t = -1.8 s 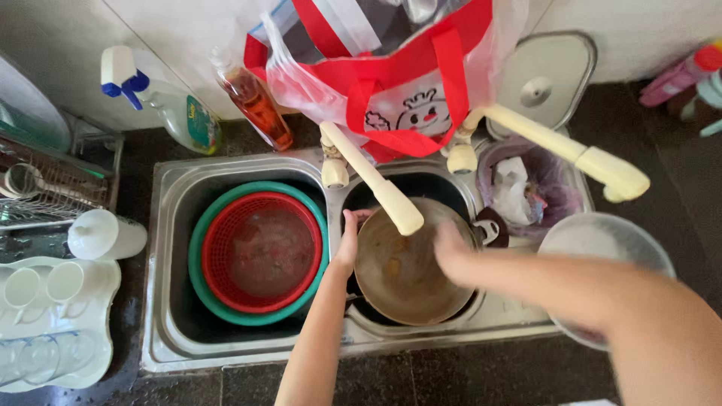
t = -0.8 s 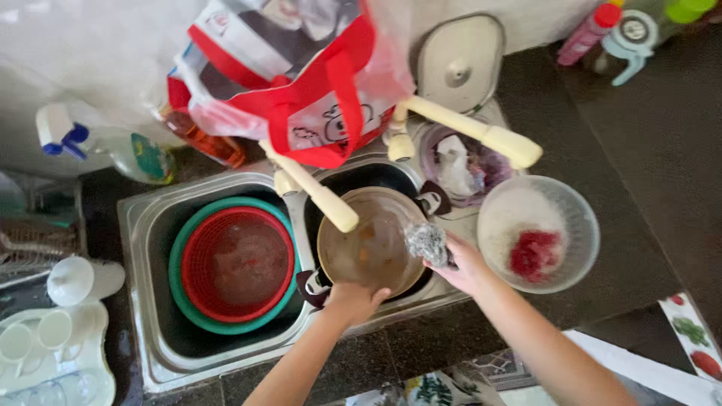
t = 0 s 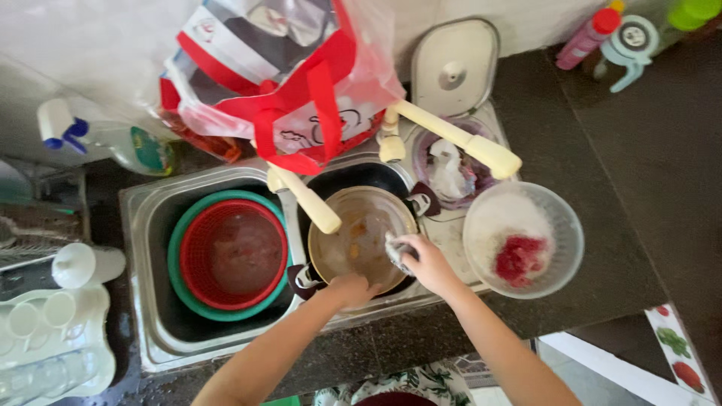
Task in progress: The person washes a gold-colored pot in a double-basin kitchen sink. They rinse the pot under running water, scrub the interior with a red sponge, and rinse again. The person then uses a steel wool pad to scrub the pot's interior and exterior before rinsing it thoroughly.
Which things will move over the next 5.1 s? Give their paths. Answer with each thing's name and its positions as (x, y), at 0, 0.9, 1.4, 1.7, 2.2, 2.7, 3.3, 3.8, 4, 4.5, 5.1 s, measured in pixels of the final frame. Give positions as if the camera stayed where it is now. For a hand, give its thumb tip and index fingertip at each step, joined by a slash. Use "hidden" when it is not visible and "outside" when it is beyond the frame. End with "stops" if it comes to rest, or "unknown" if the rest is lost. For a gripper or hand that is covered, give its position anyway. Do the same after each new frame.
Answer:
gold pot with dark handles: (363, 241) (357, 247) (354, 249) (355, 254) (358, 251) (359, 250) (355, 250) (365, 242) (363, 240) (364, 233) (369, 238)
steel wool pad: (398, 250) (374, 269) (364, 277) (348, 266) (324, 235) (335, 263) (373, 254) (410, 245) (419, 250) (448, 271) (438, 268)
left hand: (379, 287)/(358, 300) (300, 205)/(321, 203) (297, 206)/(319, 204) (298, 208)/(321, 206) (296, 208)/(323, 206) (294, 207)/(323, 206) (304, 214)/(317, 205) (389, 289)/(370, 296) (398, 279)/(386, 290) (414, 236)/(419, 239) (413, 249)/(416, 258)
right hand: (405, 257)/(402, 243) (348, 284)/(346, 285) (368, 283)/(369, 283) (351, 280)/(351, 278) (322, 249)/(325, 248) (341, 275)/(334, 273) (368, 230)/(364, 220) (422, 244)/(414, 236) (434, 253)/(425, 241) (463, 277)/(456, 267) (453, 277)/(449, 264)

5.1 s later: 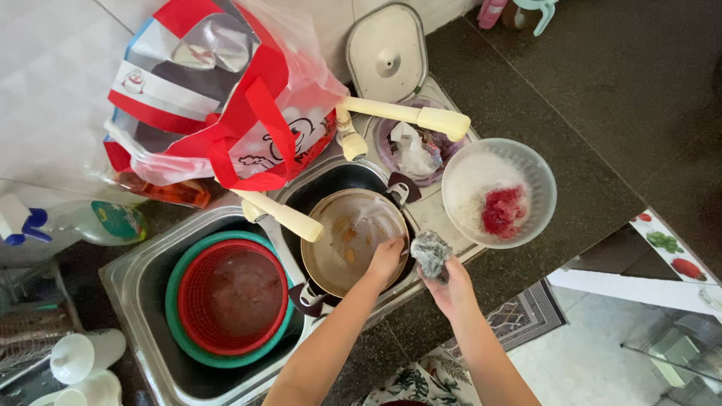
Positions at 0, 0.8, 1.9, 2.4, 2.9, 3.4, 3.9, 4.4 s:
gold pot with dark handles: (355, 244) (347, 253) (356, 252) (345, 259) (347, 259) (353, 263) stops
steel wool pad: (430, 253) (391, 248) (425, 243) (367, 229) (362, 269) (346, 293) (361, 284) hidden
left hand: (401, 241)/(407, 249) (376, 265)/(374, 246) (305, 220)/(316, 217) (325, 247)/(311, 215) (324, 246)/(310, 225) (320, 241)/(310, 223) (300, 232)/(310, 224) (297, 232)/(309, 224)
right hand: (446, 257)/(439, 246) (400, 268)/(406, 246) (429, 236)/(427, 223) (377, 241)/(377, 237) (364, 273)/(371, 278) (358, 290)/(352, 282) (369, 291)/(360, 289) (380, 262)/(384, 267)

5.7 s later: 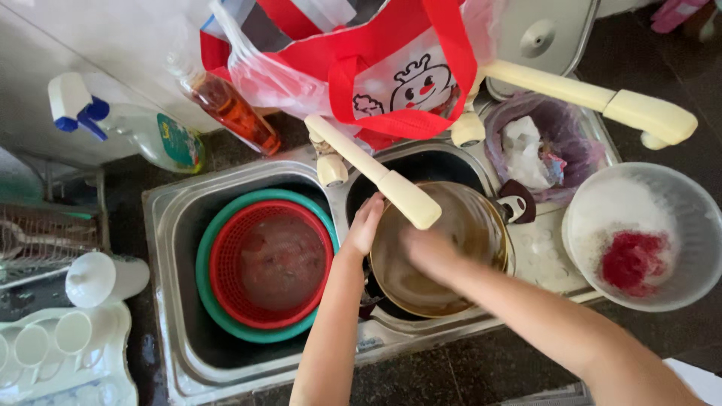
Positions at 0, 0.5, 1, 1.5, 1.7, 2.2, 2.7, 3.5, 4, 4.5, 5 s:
steel wool pad: hidden (403, 272) (400, 256) (440, 278) (410, 271) (454, 246) (443, 263) (424, 289) (388, 257) (421, 293) (430, 288)
right hand: (419, 235)/(416, 228) (410, 270)/(407, 268) (406, 266)/(399, 262) (457, 280)/(453, 275) (416, 282)/(407, 279) (463, 253)/(455, 250) (436, 223)/(428, 213) (433, 289)/(417, 283) (383, 257)/(384, 259) (421, 304)/(421, 302) (427, 291)/(425, 295)

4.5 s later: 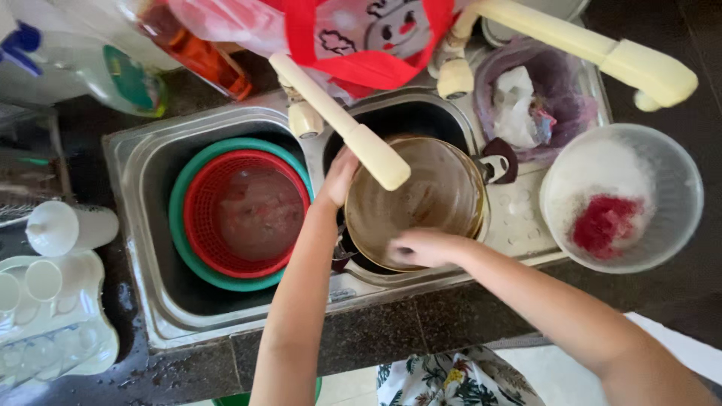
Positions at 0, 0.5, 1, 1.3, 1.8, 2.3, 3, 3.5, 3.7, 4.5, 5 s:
steel wool pad: (398, 251) (409, 246) (423, 157) (405, 191) (379, 242) (427, 232) (406, 160) (452, 175) (372, 189) (486, 249) (500, 254)
left hand: (355, 152)/(365, 142) (355, 152)/(371, 144) (368, 155)/(375, 144) (372, 155)/(377, 142) (362, 146)/(375, 141) (359, 145)/(372, 141) (366, 149)/(377, 146) (364, 147)/(376, 146) (365, 146)/(377, 145) (465, 178)/(458, 158) (473, 213)/(469, 198)
right hand: (398, 263)/(398, 261) (404, 250)/(402, 254) (431, 156)/(433, 149) (377, 188)/(369, 177) (379, 238)/(377, 241) (407, 238)/(408, 238) (409, 167)/(405, 162) (468, 173)/(461, 167) (371, 180)/(372, 180) (500, 251)/(494, 240) (521, 261)/(513, 243)

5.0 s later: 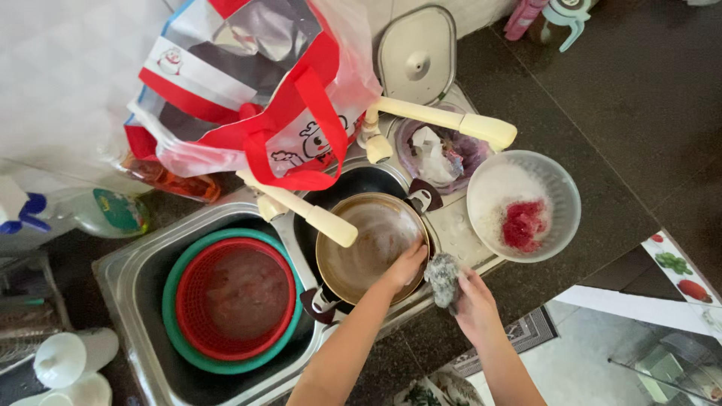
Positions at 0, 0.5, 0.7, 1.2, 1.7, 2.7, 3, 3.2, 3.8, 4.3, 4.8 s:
gold pot with dark handles: (372, 249) (374, 248) (374, 249) (373, 256) (373, 258) (373, 258) (373, 258) (373, 258) (377, 261) (375, 257) (354, 256)
steel wool pad: (442, 277) (451, 271) (446, 272) (388, 288) (214, 344) stops
cream faucet knob: (271, 206) (271, 206) (271, 206) (271, 206) (271, 206) (270, 217) stops
left hand: (425, 248)/(420, 235) (413, 301)/(399, 308) (394, 316)/(371, 318) (367, 343)/(365, 320) (266, 382)/(269, 368) (268, 224)/(301, 206) (330, 245)/(342, 236) (349, 239)/(360, 236) (357, 251)/(358, 237) (312, 312)/(307, 314) (265, 323)/(253, 311)
right hand: (464, 277)/(456, 264) (472, 267)/(464, 256) (467, 267)/(461, 255) (412, 276)/(399, 262) (270, 309)/(262, 298) (370, 248)/(362, 241) (336, 237)/(333, 231) (356, 238)/(355, 251) (418, 213)/(426, 192) (421, 208)/(434, 187) (416, 204)/(420, 189)

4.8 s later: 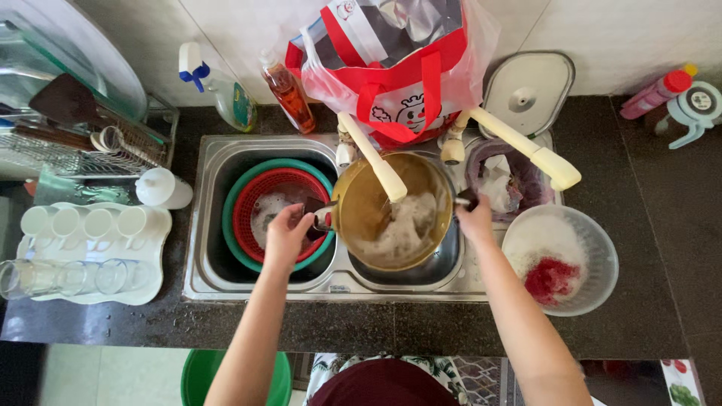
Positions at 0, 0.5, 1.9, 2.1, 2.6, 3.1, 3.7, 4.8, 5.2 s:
gold pot with dark handles: (393, 211) (381, 251) (357, 259) (354, 253) (323, 231) (334, 214) (393, 206) (387, 212) (427, 213)
left hand: (312, 214)/(307, 203) (294, 199)/(301, 201) (262, 207)/(271, 212) (261, 203)/(272, 205) (224, 211)/(227, 201) (237, 221)/(235, 220) (304, 205)/(310, 212) (293, 210)/(297, 210) (350, 198)/(356, 201)
right hand: (460, 204)/(469, 195) (456, 225)/(443, 226) (452, 248)/(448, 256) (446, 246)/(441, 252) (393, 225)/(402, 213) (410, 194)/(414, 181) (472, 209)/(477, 203) (465, 213)/(465, 205) (501, 218)/(515, 198)

